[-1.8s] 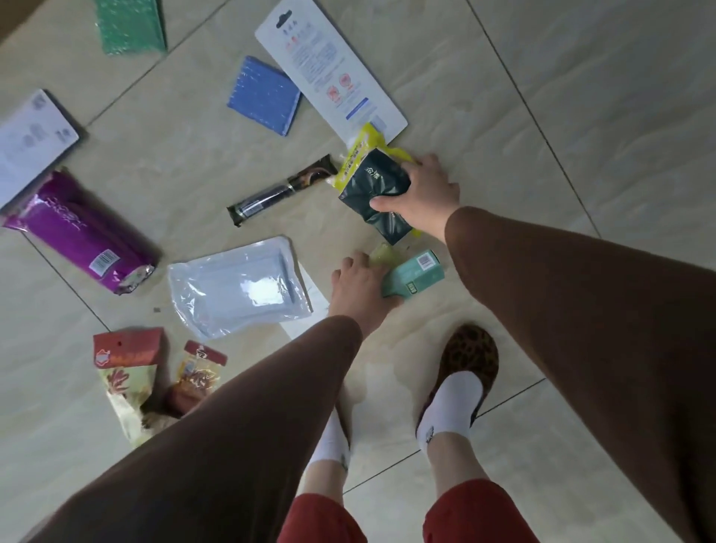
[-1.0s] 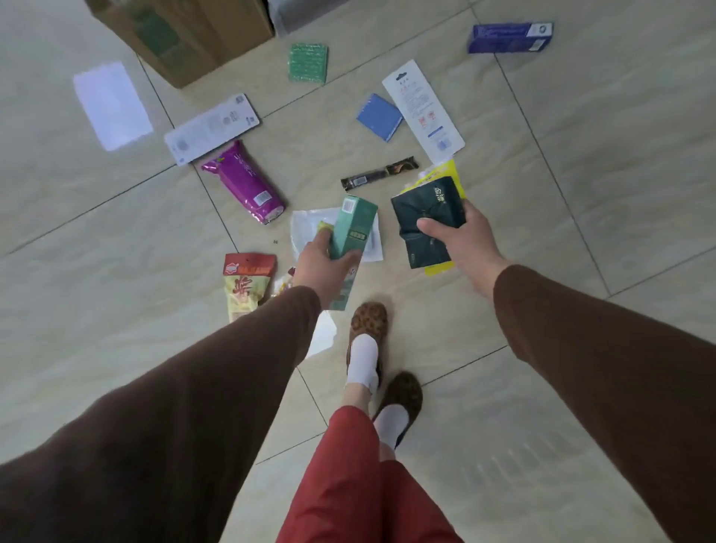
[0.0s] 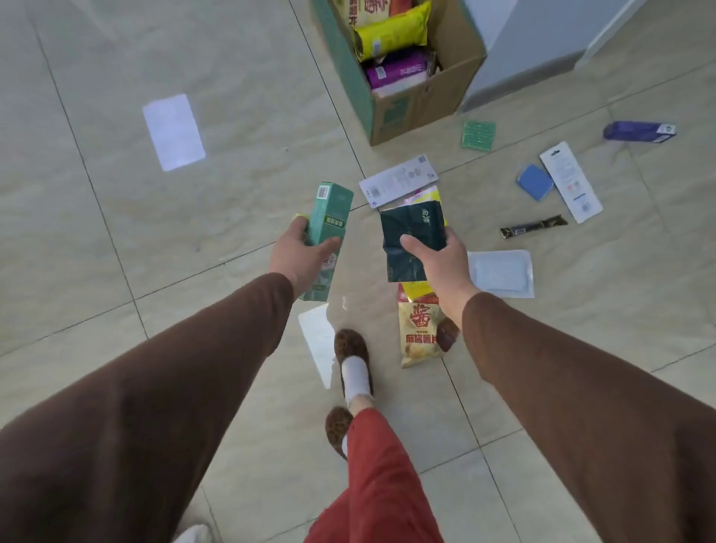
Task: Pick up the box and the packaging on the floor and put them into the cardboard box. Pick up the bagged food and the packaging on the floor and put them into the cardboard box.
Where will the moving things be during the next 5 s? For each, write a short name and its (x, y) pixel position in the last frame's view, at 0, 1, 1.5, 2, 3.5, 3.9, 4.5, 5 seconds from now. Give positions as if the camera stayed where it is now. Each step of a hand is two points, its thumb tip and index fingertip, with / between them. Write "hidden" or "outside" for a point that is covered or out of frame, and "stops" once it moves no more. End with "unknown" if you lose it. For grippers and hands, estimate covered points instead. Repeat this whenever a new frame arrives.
teal paper box with yellow-green sponge: (326, 237) (302, 51) (360, 2) outside stops
dark green packet with yellow package: (413, 240) (378, 68) (410, 56) (401, 65) (410, 76) stops
cream and red snack bag: (420, 327) (420, 327) (420, 327) (420, 327) (420, 327) (420, 327) (410, 317) (438, 258)
small red-brown snack pouch: (447, 333) (447, 333) (447, 333) (447, 333) (447, 333) (447, 333) (451, 317) (500, 296)
left hand: (339, 238)/(322, 234) outside outside outside (444, 275)/(468, 265) (434, 323)/(454, 315) (413, 312)/(414, 308) (434, 258)/(432, 255)
right hand: (402, 235)/(416, 227) outside/(368, 6) outside outside/(417, 2) (466, 334)/(479, 337) (465, 338)/(474, 338) (448, 329)/(451, 330) (497, 311)/(493, 303)

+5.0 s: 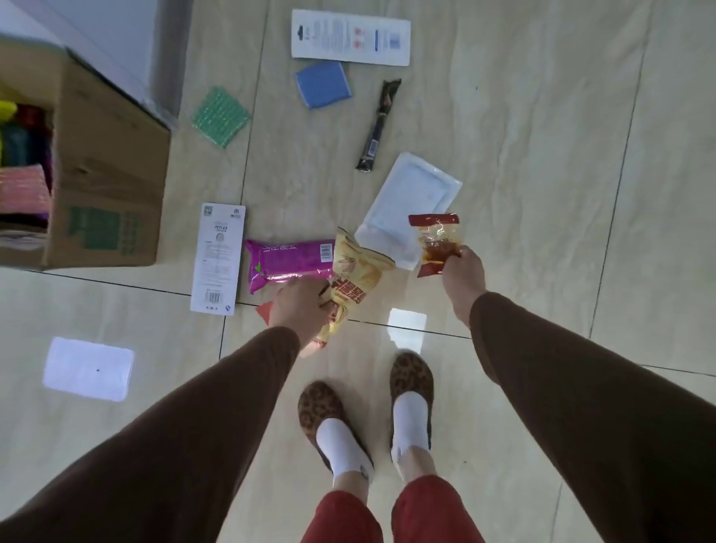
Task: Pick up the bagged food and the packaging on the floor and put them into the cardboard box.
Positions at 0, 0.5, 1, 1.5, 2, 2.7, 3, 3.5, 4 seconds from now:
cream and red snack bag: (338, 289) (335, 271) (343, 273) (264, 256) outside outside outside (5, 148) (5, 148)
small red-brown snack pouch: (435, 243) (414, 218) (411, 209) (385, 208) (133, 239) (54, 169) (48, 166) stops
magenta snack bag: (290, 261) (289, 257) (323, 252) (224, 305) outside outside outside outside outside
white plastic pouch: (405, 208) (405, 208) (412, 197) (380, 197) (99, 230) (33, 162) (45, 167) stops
left hand: (332, 300)/(327, 297) (333, 273)/(321, 249) (340, 277)/(322, 245) (245, 247)/(215, 245) outside outside outside outside outside/(8, 238)
right hand: (452, 262)/(438, 254) (410, 212)/(425, 229) (401, 203)/(414, 207) (362, 196)/(380, 190) outside outside outside outside (138, 320)/(166, 275)

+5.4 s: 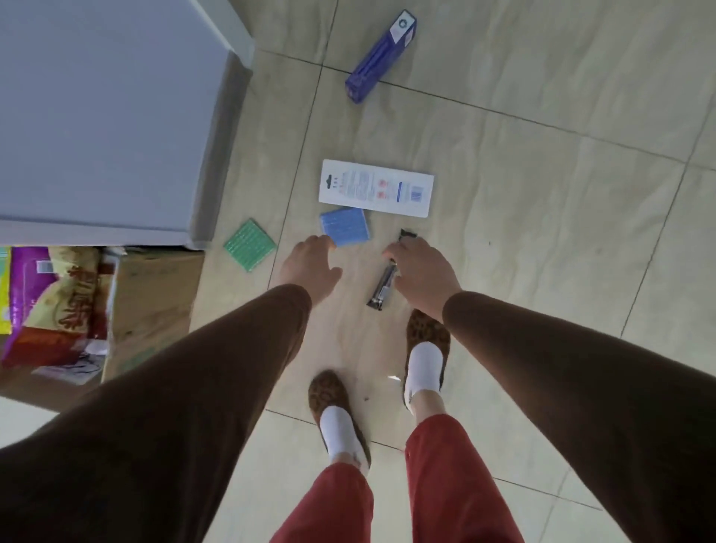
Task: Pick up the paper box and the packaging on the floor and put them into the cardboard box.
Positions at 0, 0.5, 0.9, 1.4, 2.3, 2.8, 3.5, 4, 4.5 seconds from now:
blue sponge: (345, 226) (351, 231) (294, 242) (271, 244) (296, 198) (277, 294) (238, 374) (229, 412) outside
green sponge: (249, 244) (249, 244) (249, 244) (264, 238) (294, 225) (260, 300) (233, 395) (214, 429) outside
black stick sachet: (389, 272) (390, 275) (363, 200) (366, 199) (364, 67) (326, 223) (287, 341) (276, 378) (72, 458)
white blister pack with red and blue print: (376, 188) (376, 188) (376, 188) (370, 195) (346, 103) (327, 255) (291, 369) (285, 408) (90, 502)
purple-blue toothpaste box: (380, 56) (380, 56) (380, 56) (380, 56) (386, 56) (333, 206) (288, 325) (279, 359) (74, 435)
white fruit peeler package: (224, 381) (224, 381) (224, 381) (224, 381) (224, 381) (224, 381) (240, 364) (222, 403) outside
left hand: (338, 266)/(331, 243) (347, 239)/(335, 217) (291, 241)/(280, 244) (269, 245)/(241, 228) (297, 196)/(288, 191) (276, 299)/(255, 289) (234, 386)/(210, 368) (222, 423)/(214, 416) outside
right hand: (405, 272)/(389, 255) (409, 265)/(398, 264) (369, 210)/(382, 198) (364, 209)/(371, 171) (346, 81)/(361, 95) (320, 243)/(332, 251) (284, 362)/(295, 367) (272, 402)/(284, 400) (54, 505)/(82, 499)

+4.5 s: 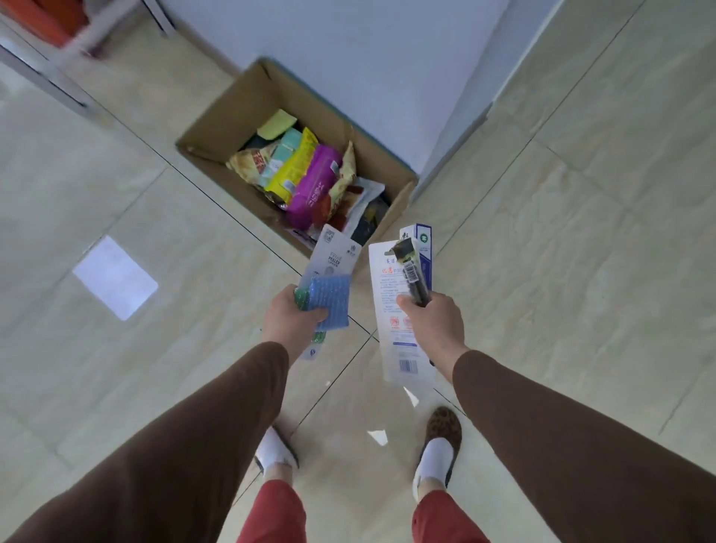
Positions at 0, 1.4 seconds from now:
blue sponge: (329, 302) (226, 102)
green sponge: (308, 311) (221, 124)
black stick sachet: (413, 275) (238, 112)
white blister pack with red and blue print: (399, 311) (252, 125)
purple-blue toothpaste box: (421, 262) (276, 127)
white fruit peeler package: (327, 282) (250, 113)
left hand: (324, 309)/(314, 301) (208, 129)/(208, 114)
right hand: (402, 296)/(401, 305) (251, 141)/(271, 162)

